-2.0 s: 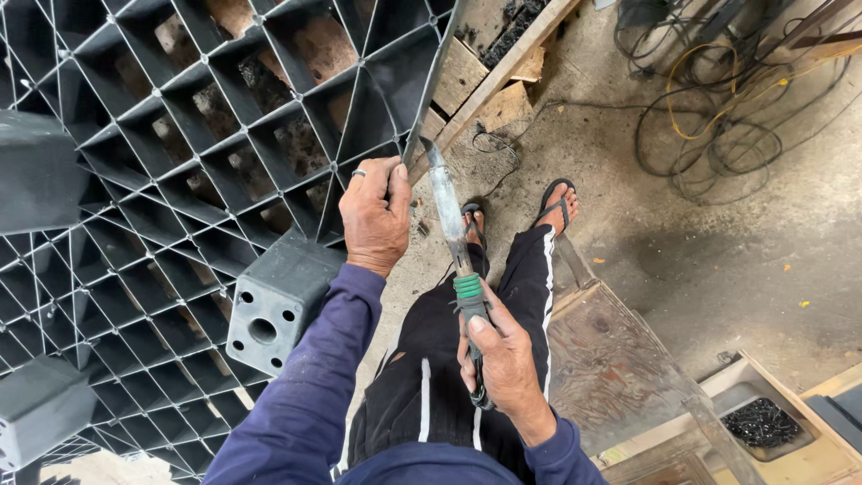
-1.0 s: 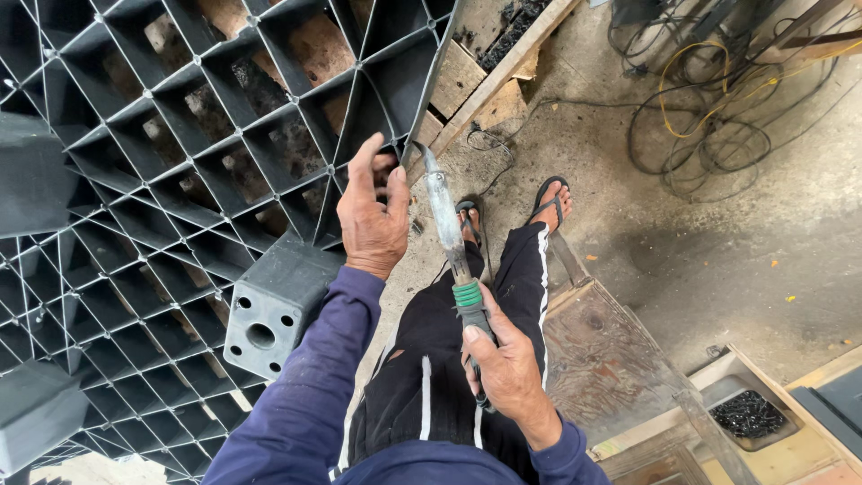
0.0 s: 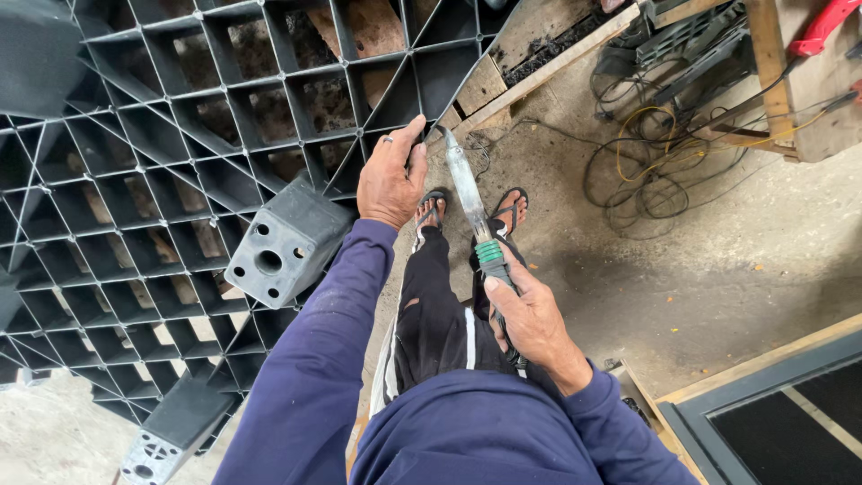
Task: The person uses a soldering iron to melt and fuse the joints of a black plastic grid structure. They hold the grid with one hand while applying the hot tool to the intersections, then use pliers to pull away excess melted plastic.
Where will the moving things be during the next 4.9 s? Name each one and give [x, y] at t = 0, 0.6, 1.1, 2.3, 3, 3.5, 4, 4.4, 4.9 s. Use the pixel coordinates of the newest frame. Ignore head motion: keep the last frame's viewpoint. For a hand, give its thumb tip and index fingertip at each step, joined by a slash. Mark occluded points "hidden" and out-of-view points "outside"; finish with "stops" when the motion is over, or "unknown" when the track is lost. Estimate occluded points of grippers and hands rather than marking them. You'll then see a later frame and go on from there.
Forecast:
soldering iron with green collar: [486, 248] [484, 243] [482, 246] [463, 242] [474, 241] [474, 238] [480, 233] [477, 230] [506, 228]
left hand: [420, 147]/[419, 116] [421, 141]/[427, 120] [421, 136]/[427, 116] [413, 135]/[418, 114] [414, 132]/[401, 113] [413, 133]/[405, 118] [412, 137]/[405, 133] stops
right hand: [489, 283]/[487, 243] [489, 278]/[486, 241] [488, 282]/[484, 243] [467, 274]/[464, 236] [482, 274]/[476, 237] [483, 272]/[477, 236] [493, 263]/[478, 233] [490, 255]/[473, 226] [510, 266]/[512, 222]

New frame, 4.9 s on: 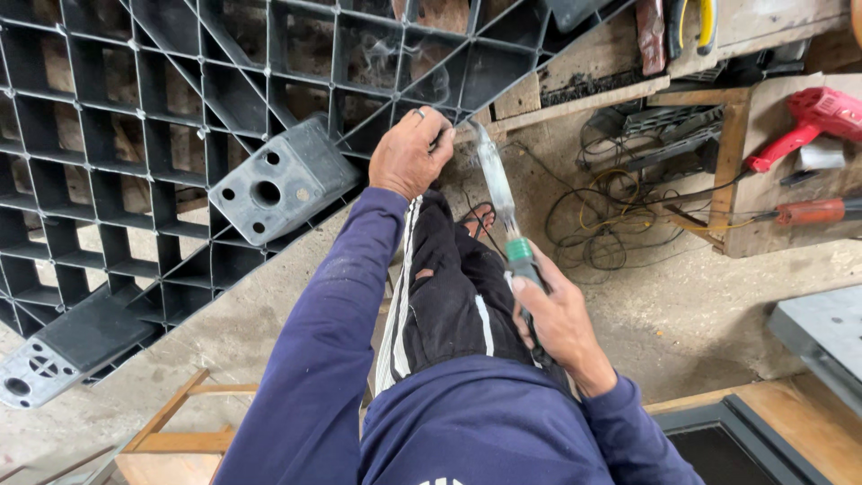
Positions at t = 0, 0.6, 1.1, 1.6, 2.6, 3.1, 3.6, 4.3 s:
soldering iron with green collar: [517, 247] [551, 204] [553, 189] [530, 166] [520, 158] [517, 165] [515, 167] [521, 156]
left hand: [451, 129]/[443, 128] [424, 129]/[422, 110] [431, 120]/[434, 105] [436, 53]/[409, 11] [432, 53]/[401, 25] stops
right hand: [517, 283]/[519, 242] [567, 252]/[565, 189] [585, 231]/[558, 175] [572, 221]/[529, 148] [570, 196]/[520, 130] [552, 210]/[517, 138] [545, 211]/[514, 139] [566, 198]/[523, 132]

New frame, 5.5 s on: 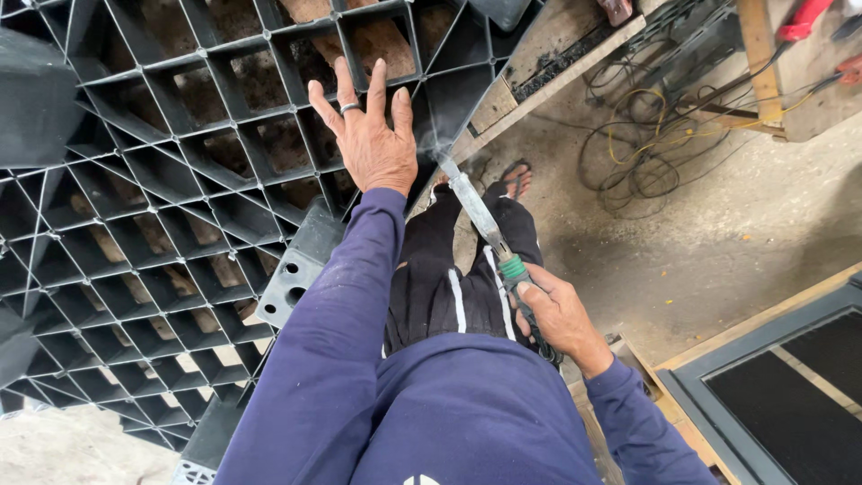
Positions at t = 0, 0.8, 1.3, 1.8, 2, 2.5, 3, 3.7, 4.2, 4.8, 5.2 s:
soldering iron with green collar: [509, 265] [475, 267] [462, 270] [465, 263] [459, 265] [458, 262] [460, 259] stops
left hand: [404, 92]/[383, 64] [399, 84]/[378, 57] [400, 71]/[379, 50] [408, 71]/[383, 48] [431, 77]/[381, 42] [432, 76]/[385, 39] [437, 74]/[389, 41] [436, 70]/[389, 35] stops
right hand: [524, 287]/[506, 269] [483, 282]/[467, 271] [480, 284]/[449, 281] [482, 274]/[450, 269] [475, 275]/[445, 270] [473, 274]/[443, 270] [475, 271]/[446, 268] [477, 265]/[443, 265] stops

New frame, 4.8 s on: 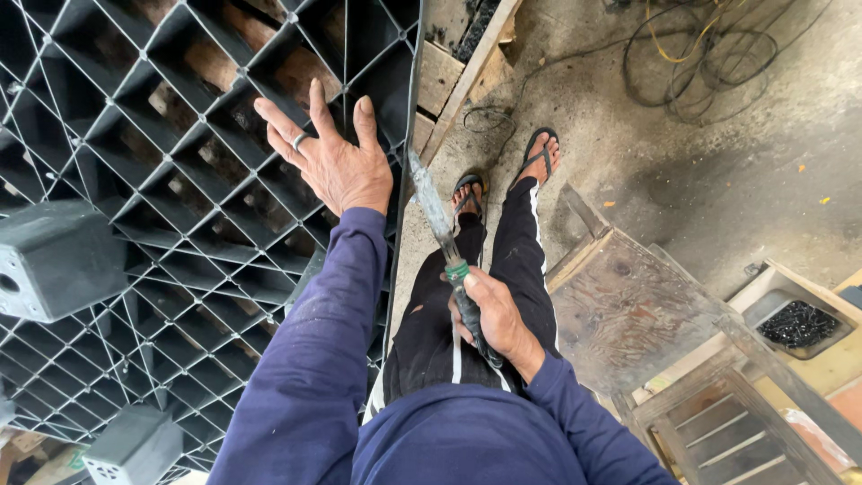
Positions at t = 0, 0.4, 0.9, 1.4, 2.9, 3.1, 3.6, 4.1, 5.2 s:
soldering iron with green collar: [455, 268] [455, 264] [453, 275] [456, 266] [453, 265] [456, 274] [490, 255] [481, 245] [474, 275]
left hand: [366, 99]/[315, 81] [364, 97]/[313, 79] [363, 98]/[312, 80] [366, 99]/[316, 80] [359, 103]/[311, 85] [353, 99]/[306, 76] [336, 107]/[317, 84] [330, 113]/[320, 94] [340, 113]/[326, 94]
right hand: [472, 272]/[444, 276] [473, 270]/[443, 277] [469, 282]/[442, 287] [468, 278]/[444, 278] [470, 270]/[444, 277] [472, 281]/[445, 285] [494, 276]/[497, 247] [485, 266]/[489, 234] [507, 269]/[474, 301]

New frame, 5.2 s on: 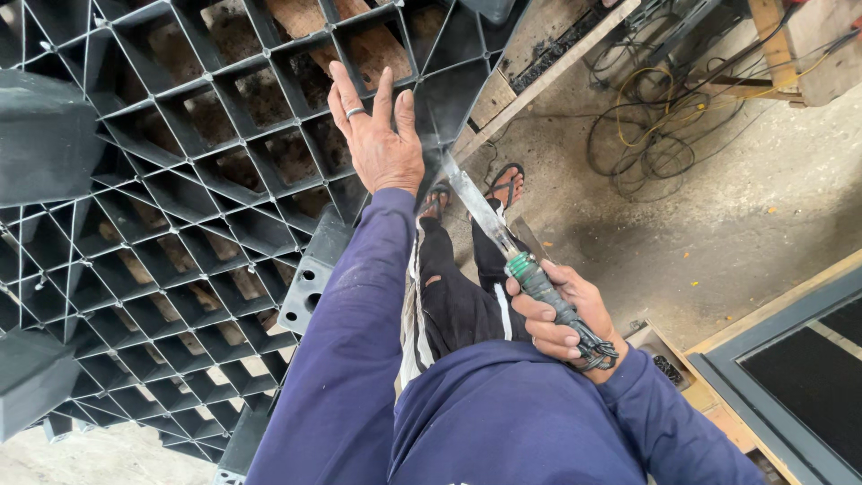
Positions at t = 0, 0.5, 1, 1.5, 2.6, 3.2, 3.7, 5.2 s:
soldering iron with green collar: [519, 263] [526, 264] [503, 256] [480, 261] [483, 259] [475, 265] [482, 265] [695, 97]
left hand: [409, 93]/[395, 73] [409, 93]/[395, 73] [410, 86]/[390, 66] [410, 82]/[384, 60] [412, 82]/[382, 59] [413, 80]/[381, 56] [415, 78]/[386, 57] [537, 11]/outside
right hand: [550, 261]/[517, 287] [523, 289]/[524, 265] [495, 278]/[509, 248] [476, 278]/[468, 269] [487, 274]/[468, 269] [480, 277]/[461, 272] [486, 277]/[465, 275] [679, 131]/[665, 114]

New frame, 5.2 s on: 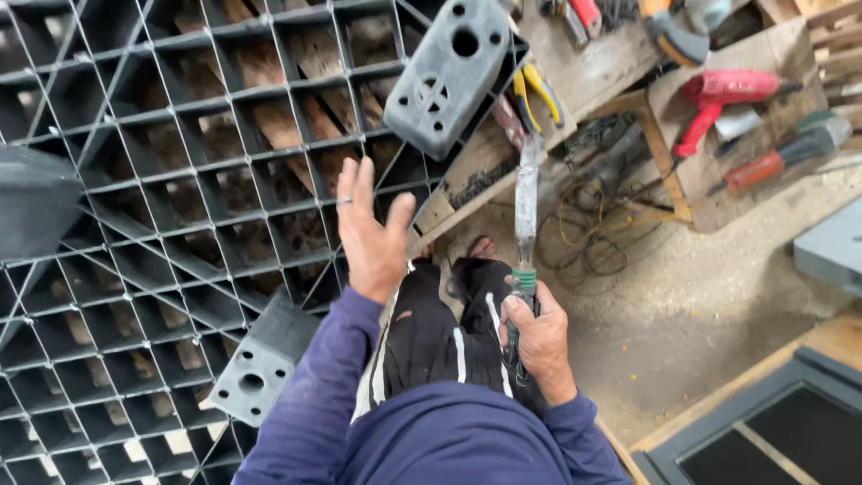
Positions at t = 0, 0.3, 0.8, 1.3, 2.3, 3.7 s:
soldering iron with green collar: [524, 276] [555, 209] [582, 107] [501, 33] [389, 327] [401, 313]
black plastic grid pallet: [182, 216] [182, 216] [182, 216] [182, 216] [182, 216] [276, 210]
left hand: [408, 201]/[365, 163] [486, 128]/[429, 60] [499, 69]/[426, 5] [431, 23]/[391, 12] [323, 378]/[326, 363] [279, 414]/[290, 396]
right hand: [509, 299]/[507, 282] [541, 229]/[538, 218] [578, 127]/[576, 125] [515, 59]/[502, 58] [402, 351]/[395, 329] [412, 337]/[402, 319]

